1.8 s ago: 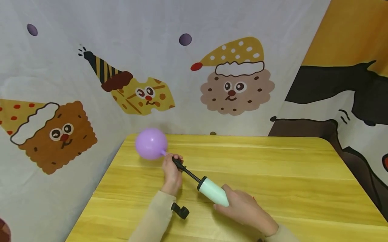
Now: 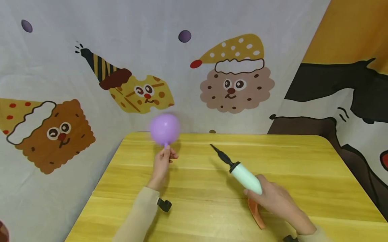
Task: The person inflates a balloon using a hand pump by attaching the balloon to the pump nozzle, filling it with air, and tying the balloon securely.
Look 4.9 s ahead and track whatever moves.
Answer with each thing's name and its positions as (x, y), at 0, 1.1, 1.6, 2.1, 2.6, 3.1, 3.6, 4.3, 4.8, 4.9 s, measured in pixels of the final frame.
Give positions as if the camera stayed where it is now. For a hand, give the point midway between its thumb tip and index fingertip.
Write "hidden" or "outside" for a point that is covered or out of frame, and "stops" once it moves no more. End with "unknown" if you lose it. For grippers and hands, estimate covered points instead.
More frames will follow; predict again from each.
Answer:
purple balloon: (165, 129) (198, 138) (219, 145) (229, 148) (241, 141) (240, 138) (220, 142) (197, 158) (187, 157) (187, 158)
mint green hand pump: (244, 175) (290, 179) (300, 185) stops
left hand: (173, 150) (191, 165) (207, 171) (218, 174) (214, 176) (217, 178) (219, 175) (215, 172) (201, 166) (201, 167)
right hand: (250, 186) (289, 179) (223, 171) (215, 167) (226, 154) (229, 148) (219, 166) (212, 182) stops

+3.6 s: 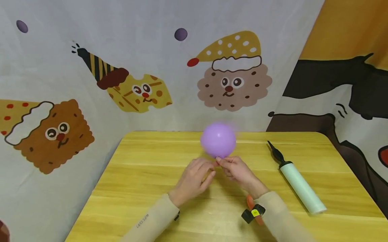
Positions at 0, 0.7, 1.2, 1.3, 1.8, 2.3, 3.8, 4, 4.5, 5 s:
purple balloon: (218, 140) (196, 157) (185, 155) (185, 156) (173, 159) (179, 163) (175, 151) (177, 151) (204, 186) (205, 208)
left hand: (217, 173) (213, 170) (199, 164) (199, 165) (188, 165) (201, 171) (195, 161) (197, 162) (212, 169) (218, 169)
right hand: (217, 164) (211, 180) (211, 177) (212, 178) (219, 178) (215, 183) (230, 176) (233, 165) (230, 139) (223, 141)

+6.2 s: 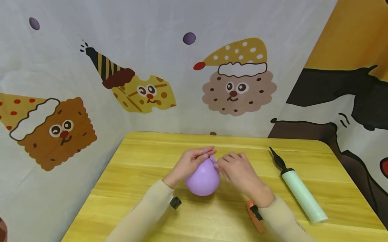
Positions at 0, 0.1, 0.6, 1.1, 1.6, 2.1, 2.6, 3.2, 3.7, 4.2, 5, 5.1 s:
purple balloon: (202, 178) (201, 174) (202, 163) (205, 165) (210, 176) (206, 189) (201, 193) (202, 192) (205, 192) (210, 189) (216, 180) (216, 179)
left hand: (213, 153) (215, 155) (218, 160) (217, 160) (213, 155) (212, 161) (212, 169) (211, 166) (219, 166) (218, 159) (217, 150) (216, 151)
right hand: (218, 168) (218, 169) (215, 168) (215, 169) (220, 158) (212, 159) (212, 167) (213, 166) (224, 167) (224, 168) (223, 155) (224, 154)

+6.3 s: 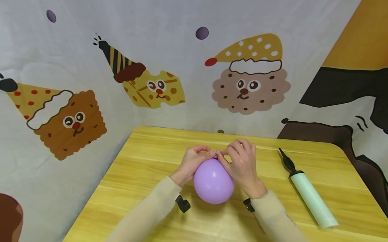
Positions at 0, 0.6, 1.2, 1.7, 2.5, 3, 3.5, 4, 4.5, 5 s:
purple balloon: (213, 182) (211, 183) (212, 181) (209, 181) (206, 182) (208, 189) (210, 184) (210, 179) (214, 184) (219, 168)
left hand: (216, 153) (218, 158) (218, 155) (218, 157) (217, 161) (213, 160) (214, 158) (218, 158) (221, 158) (209, 149)
right hand: (222, 153) (223, 157) (224, 157) (223, 157) (221, 162) (219, 165) (219, 164) (220, 164) (227, 165) (236, 159)

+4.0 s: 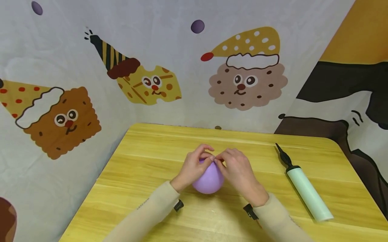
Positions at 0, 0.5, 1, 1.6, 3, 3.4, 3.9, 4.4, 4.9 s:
purple balloon: (207, 177) (211, 181) (216, 165) (211, 152) (206, 157) (202, 159) (181, 148) (173, 140) (170, 144)
left hand: (215, 156) (218, 155) (206, 146) (218, 155) (213, 153) (204, 148) (176, 134) (170, 126) (170, 129)
right hand: (217, 162) (224, 162) (233, 156) (235, 156) (226, 154) (230, 155) (240, 158) (243, 158) (243, 159)

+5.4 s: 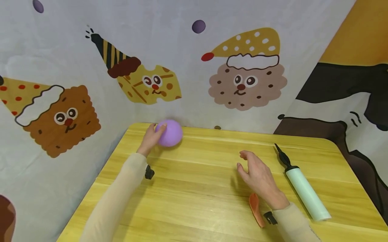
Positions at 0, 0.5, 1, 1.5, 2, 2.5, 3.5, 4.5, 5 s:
orange balloon: (256, 209) (256, 209) (256, 209) (256, 209) (261, 214) (256, 206) (214, 168) (200, 169) (199, 165)
left hand: (161, 124) (170, 134) (205, 156) (253, 198) (262, 223) (257, 204) (219, 162) (208, 161) (206, 158)
right hand: (241, 159) (247, 160) (259, 159) (278, 166) (286, 169) (279, 168) (245, 165) (295, 166) (302, 181)

